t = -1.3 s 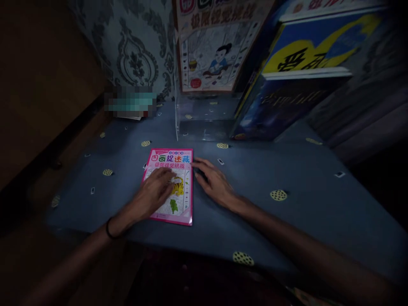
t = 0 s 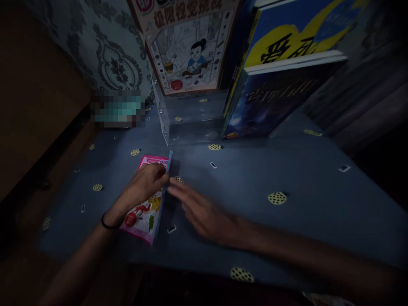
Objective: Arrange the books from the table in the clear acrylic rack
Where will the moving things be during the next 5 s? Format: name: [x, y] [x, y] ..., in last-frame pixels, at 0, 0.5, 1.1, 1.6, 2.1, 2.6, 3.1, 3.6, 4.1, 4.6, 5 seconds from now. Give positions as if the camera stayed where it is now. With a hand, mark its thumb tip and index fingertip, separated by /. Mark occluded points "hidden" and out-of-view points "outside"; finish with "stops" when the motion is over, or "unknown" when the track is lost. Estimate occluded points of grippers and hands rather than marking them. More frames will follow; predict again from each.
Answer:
left hand: [169, 173]/[161, 181] [167, 172]/[159, 180] [167, 173]/[164, 182] [174, 176]/[178, 163] [178, 195]/[175, 175] [162, 233]/[163, 202] [166, 235]/[165, 208] [161, 227]/[166, 225] [162, 231]/[169, 223] [139, 195]/[138, 180] [137, 191]/[136, 175]
right hand: [185, 205]/[165, 188] [184, 165]/[178, 151] [185, 165]/[179, 151] [185, 166]/[179, 151] [182, 171]/[173, 165] [165, 161]/[159, 157] [170, 212]/[163, 205] [172, 214]/[162, 208] [169, 217]/[165, 219] [168, 220]/[165, 223] [137, 198]/[126, 194]

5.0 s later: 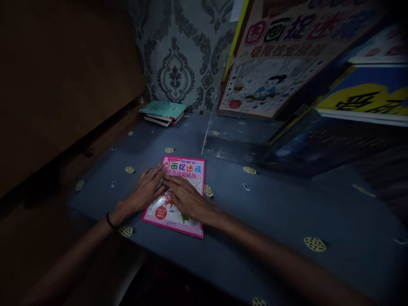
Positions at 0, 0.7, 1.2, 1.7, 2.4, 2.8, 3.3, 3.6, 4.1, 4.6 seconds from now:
pink picture book with tiger and fox: [177, 194] [177, 194] [179, 193] [178, 193] [178, 193] [178, 193] [178, 195] [177, 193] [198, 187] [194, 186]
left hand: [166, 185]/[168, 171] [169, 179]/[168, 161] [151, 225]/[162, 204] [152, 221]/[162, 206] [190, 206]/[196, 189] [174, 232]/[181, 215] [166, 179]/[164, 166] [172, 170]/[169, 167] [182, 155]/[180, 160] [185, 153]/[184, 157]
right hand: [169, 191]/[159, 185] [189, 176]/[187, 164] [188, 176]/[185, 166] [187, 192]/[184, 177] [200, 189]/[195, 174] [197, 189]/[196, 174] [195, 190]/[193, 173] [195, 195]/[196, 175] [215, 183]/[201, 180] [216, 185]/[204, 179]

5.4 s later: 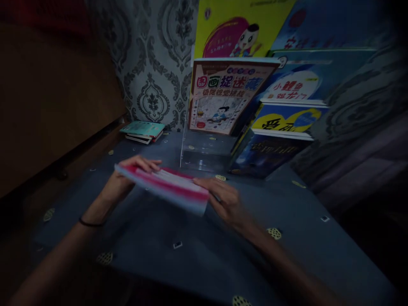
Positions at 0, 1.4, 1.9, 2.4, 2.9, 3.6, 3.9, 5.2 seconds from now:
pink picture book with tiger and fox: [164, 185] [172, 214] [172, 215] [172, 214] [172, 213] [172, 209] [171, 207] [172, 214]
left hand: [150, 177]/[150, 172] [138, 218]/[158, 207] [167, 192]/[175, 183] [159, 265]/[182, 261] [169, 263]/[184, 249] [155, 258]/[164, 241] [177, 234]/[172, 231] [153, 202]/[159, 191]
right hand: [201, 192]/[189, 184] [198, 200]/[195, 187] [198, 201]/[194, 187] [197, 204]/[192, 193] [199, 257]/[183, 244] [207, 231]/[195, 221] [208, 231]/[195, 221] [191, 247]/[184, 223]

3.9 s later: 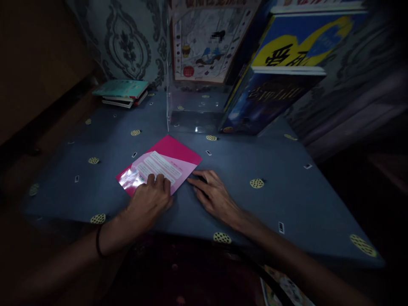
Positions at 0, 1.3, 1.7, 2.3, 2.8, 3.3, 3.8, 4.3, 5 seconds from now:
pink picture book with tiger and fox: [159, 170] [161, 176] [160, 175] [177, 142] [185, 116] outside outside outside outside
left hand: [167, 193]/[163, 191] [140, 167]/[146, 157] [130, 162]/[149, 153] [155, 142]/[160, 147] [158, 125]/[160, 129] [166, 21]/[165, 41] outside/[172, 3] outside/[174, 15] outside
right hand: [196, 187]/[184, 180] [181, 202]/[173, 183] [183, 202]/[174, 177] [203, 150]/[192, 148] [208, 127]/[201, 130] outside/[241, 15] outside outside outside

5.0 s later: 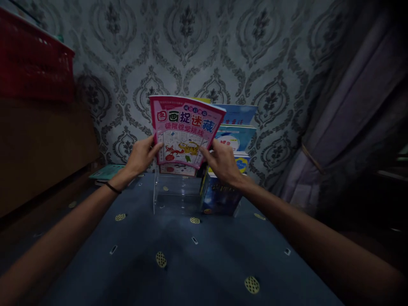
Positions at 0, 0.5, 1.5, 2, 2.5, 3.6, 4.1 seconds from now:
pink picture book with tiger and fox: [184, 132] [184, 138] [182, 150] stops
left hand: [163, 145]/[161, 148] [164, 147]/[160, 153] [164, 155]/[162, 151] stops
right hand: [198, 147]/[196, 147] [202, 147]/[199, 149] [201, 145]/[201, 141] [204, 142]/[205, 130] [204, 143]/[204, 130] [201, 149]/[199, 146] [201, 150]/[199, 147]

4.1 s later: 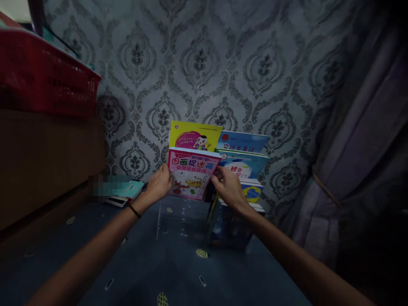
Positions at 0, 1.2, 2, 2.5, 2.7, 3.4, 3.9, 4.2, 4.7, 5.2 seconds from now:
teal Journey to the West book: [120, 189] [120, 187] [110, 219] [111, 302] outside outside outside outside outside outside
left hand: [170, 176]/[170, 170] [131, 199]/[129, 192] [103, 245]/[115, 234] outside outside [113, 263]/[118, 245] outside/[121, 280] outside outside outside
right hand: [212, 174]/[209, 171] [163, 274]/[154, 275] [162, 276]/[153, 278] [156, 292]/[147, 284] outside/[137, 297] outside/[138, 292] outside outside outside outside

